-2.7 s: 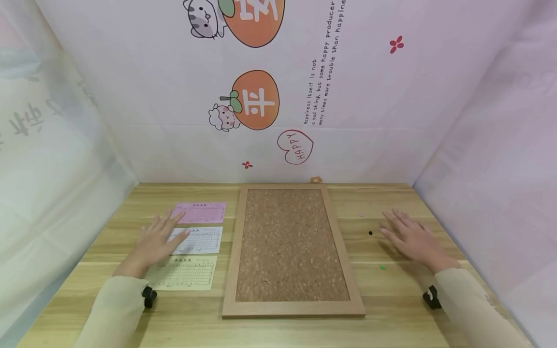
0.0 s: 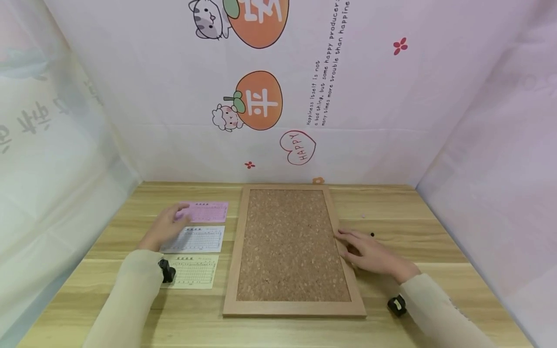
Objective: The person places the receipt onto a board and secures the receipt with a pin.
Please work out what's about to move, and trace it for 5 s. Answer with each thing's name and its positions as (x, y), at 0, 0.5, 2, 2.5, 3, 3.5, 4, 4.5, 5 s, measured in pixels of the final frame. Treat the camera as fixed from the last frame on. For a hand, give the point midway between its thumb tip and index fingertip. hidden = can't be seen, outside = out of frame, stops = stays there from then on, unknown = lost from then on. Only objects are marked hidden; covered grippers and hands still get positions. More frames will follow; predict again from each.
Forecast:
left hand: (195, 211) (194, 206) (188, 210) (190, 212) (192, 210) (193, 210) (190, 209) (189, 210) (179, 208)

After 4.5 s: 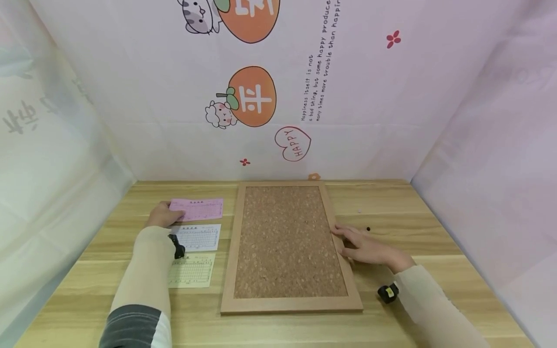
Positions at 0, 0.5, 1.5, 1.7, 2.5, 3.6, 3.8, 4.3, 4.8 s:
pink paper receipt: (196, 209) (194, 209) (195, 203) (195, 203) (196, 200) (205, 194) (207, 194) (212, 193) (221, 194)
left hand: (184, 209) (174, 208) (173, 202) (173, 201) (173, 197) (184, 193) (186, 192) (191, 191) (200, 191)
right hand: (341, 239) (341, 239) (340, 239) (340, 239) (341, 239) (341, 239) (341, 239) (338, 234) (334, 223)

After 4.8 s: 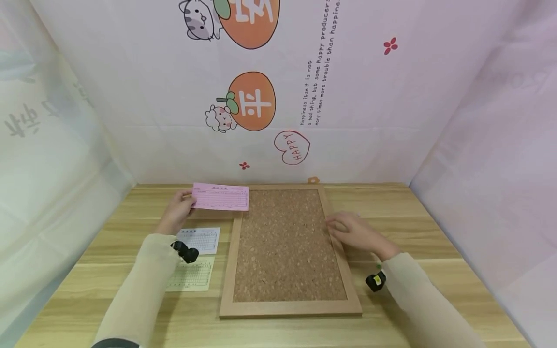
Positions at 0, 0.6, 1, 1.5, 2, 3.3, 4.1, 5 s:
pink paper receipt: (220, 197) (231, 197) (238, 197) (247, 197) (254, 196) (268, 198) (274, 200) (281, 204)
left hand: (200, 194) (211, 194) (218, 195) (227, 195) (234, 193) (248, 195) (254, 198) (261, 204)
right hand: (333, 226) (326, 218) (320, 213) (308, 208) (298, 205) (296, 203) (304, 203) (311, 206)

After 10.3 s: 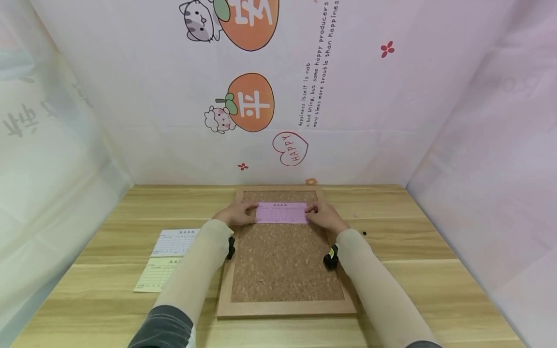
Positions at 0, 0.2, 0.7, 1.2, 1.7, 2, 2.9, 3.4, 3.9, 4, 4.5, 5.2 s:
small pink pushpin: (355, 216) (355, 216) (355, 216) hidden hidden hidden (355, 215) (357, 216) (359, 216) (359, 216) (358, 212) (337, 205)
right hand: (311, 214) (311, 213) (316, 208) (336, 204) (354, 203) (360, 209) (362, 215) (362, 215) (364, 215) (364, 215) (363, 210) (342, 203)

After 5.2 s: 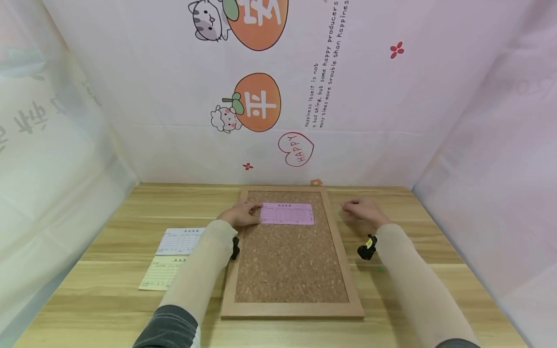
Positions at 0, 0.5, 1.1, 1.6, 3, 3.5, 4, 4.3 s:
small pink pushpin: (343, 207) (323, 204) (304, 204) (293, 205) (285, 205) stops
right hand: (348, 205) (329, 201) (310, 202) (299, 202) (290, 205) stops

